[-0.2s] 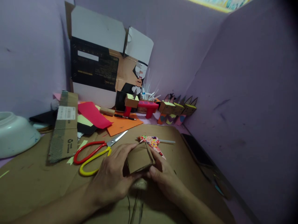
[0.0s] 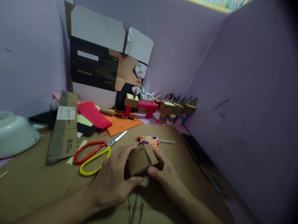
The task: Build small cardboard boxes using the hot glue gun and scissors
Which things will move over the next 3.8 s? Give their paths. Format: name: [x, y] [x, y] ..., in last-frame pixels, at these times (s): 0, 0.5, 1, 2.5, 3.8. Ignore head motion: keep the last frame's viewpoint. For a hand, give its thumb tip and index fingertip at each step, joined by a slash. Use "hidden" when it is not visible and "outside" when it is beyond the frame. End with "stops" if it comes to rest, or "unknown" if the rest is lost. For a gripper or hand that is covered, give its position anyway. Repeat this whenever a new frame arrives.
small brown cardboard box: [142, 160] [143, 164] [143, 166] [144, 165] [146, 162]
left hand: [138, 175]/[137, 148] [144, 181]/[144, 156] [136, 177]/[139, 143] [133, 174]/[141, 147] [137, 178]/[138, 141]
right hand: [146, 168]/[144, 145] [138, 184]/[146, 146] [140, 186]/[144, 149] [143, 177]/[148, 145] [141, 183]/[150, 142]

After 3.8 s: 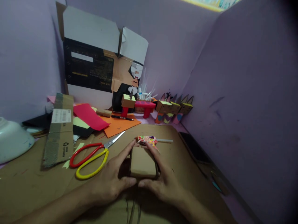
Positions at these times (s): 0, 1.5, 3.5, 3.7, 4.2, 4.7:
small brown cardboard box: [143, 162] [140, 165] [133, 157] stops
colorful floral hot glue gun: [149, 141] [149, 141] hidden [162, 182] [159, 180] [158, 181]
left hand: [135, 179]/[135, 142] [128, 179]/[140, 154] [120, 169]/[138, 157] [119, 169]/[138, 158] stops
right hand: [139, 184]/[147, 142] [153, 172]/[153, 156] unknown

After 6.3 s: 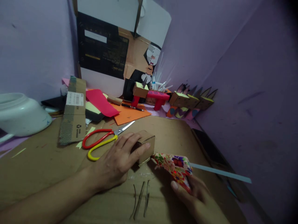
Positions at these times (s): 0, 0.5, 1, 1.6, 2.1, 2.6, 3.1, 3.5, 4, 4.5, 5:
small brown cardboard box: [144, 147] [144, 147] [145, 148] [148, 153] [148, 154] [148, 154] [147, 154] [148, 155] [148, 154] [148, 158] [152, 166]
colorful floral hot glue gun: [176, 166] [175, 164] [181, 147] [168, 144] stops
left hand: [121, 160]/[147, 145] [121, 160]/[148, 145] [126, 158]/[144, 139] [137, 163]/[146, 141] [135, 166]/[146, 152] [137, 168]/[146, 153] [138, 165]/[147, 153] [140, 164]/[144, 143] [143, 167]/[144, 142] [137, 169]/[142, 139] [138, 175]/[147, 153]
right hand: [172, 179]/[170, 172] [172, 177]/[170, 169] [177, 156]/[171, 161] [169, 149]/[172, 144] [150, 176]/[149, 153] [151, 172]/[150, 154] [152, 167]/[150, 156] [151, 166]/[154, 151] [150, 165]/[154, 140] [150, 177]/[159, 143] [153, 190]/[169, 150]

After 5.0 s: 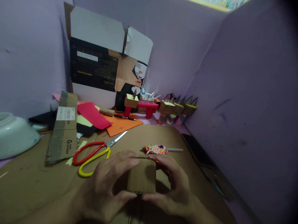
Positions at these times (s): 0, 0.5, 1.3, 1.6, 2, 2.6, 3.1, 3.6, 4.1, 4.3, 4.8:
small brown cardboard box: [142, 175] [143, 174] [138, 176] [133, 186] [132, 187] [142, 172] [141, 168] [139, 165] [127, 152] [127, 153] [122, 148]
colorful floral hot glue gun: [157, 149] [157, 149] [157, 149] [157, 149] [157, 149] [157, 149] [157, 149] [157, 149] [158, 152] [156, 145] [156, 135]
left hand: [129, 187]/[136, 163] [127, 185]/[141, 174] [131, 158]/[135, 152] [138, 174]/[139, 168] [139, 168]/[141, 170] [129, 189]/[141, 151] [132, 182]/[139, 149] [134, 179]/[136, 150] [126, 162]/[121, 138] [126, 162]/[121, 139] [127, 154]/[118, 136]
right hand: [145, 200]/[156, 158] [142, 201]/[151, 157] [147, 189]/[137, 191] [141, 201]/[131, 203] [141, 201]/[130, 202] [146, 184]/[146, 157] [141, 186]/[147, 148] [145, 179]/[145, 169] [159, 160]/[165, 157] [156, 151]/[162, 151] outside/[146, 188]

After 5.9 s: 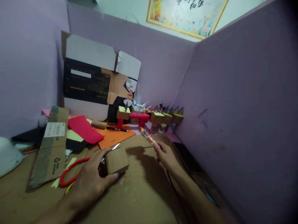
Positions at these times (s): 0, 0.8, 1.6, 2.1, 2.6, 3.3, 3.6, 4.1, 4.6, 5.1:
small brown cardboard box: [117, 161] [123, 162] [125, 166] [125, 166] [125, 166] [125, 166] [125, 166] [137, 143] [137, 144] [134, 163]
colorful floral hot glue gun: [147, 136] [146, 146] [146, 143] [142, 148] [149, 142] [157, 128] [150, 139] stops
left hand: [116, 169]/[113, 149] [118, 168]/[117, 145] [97, 142]/[94, 152] [135, 137]/[141, 139] [103, 134]/[103, 140] [107, 149]/[106, 153] [107, 151]/[108, 155] [114, 153]/[115, 154] [128, 151]/[132, 137] [128, 171]/[126, 145]
right hand: [153, 143]/[150, 148] [157, 148]/[145, 160] [154, 158]/[147, 160] [148, 169]/[144, 170] [152, 158]/[152, 161] [161, 136]/[161, 130] [155, 144]/[154, 140] [138, 146]/[145, 135] [131, 152]/[141, 136] [136, 178]/[138, 148]

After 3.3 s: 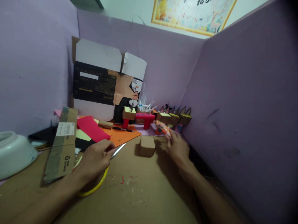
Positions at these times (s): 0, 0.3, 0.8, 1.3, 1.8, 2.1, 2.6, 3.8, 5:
small brown cardboard box: [147, 146] [147, 146] [142, 144] [143, 145] [140, 163] [139, 166] [140, 165] [140, 168] [139, 177]
colorful floral hot glue gun: [163, 129] [157, 140] stops
left hand: [114, 149]/[113, 153] [114, 151]/[115, 155] [121, 153]/[122, 154] [135, 151]/[138, 137] [134, 171]/[132, 145] [136, 177]/[136, 150] [139, 171]/[140, 152] [143, 171]/[142, 157] [140, 166]/[139, 154]
right hand: [168, 136]/[168, 130] [161, 145]/[160, 141] [144, 147]/[151, 135] [138, 152]/[147, 136] [143, 179]/[144, 148] [142, 177]/[143, 150] [146, 168]/[142, 149] [145, 161]/[138, 150] [143, 201]/[137, 155]

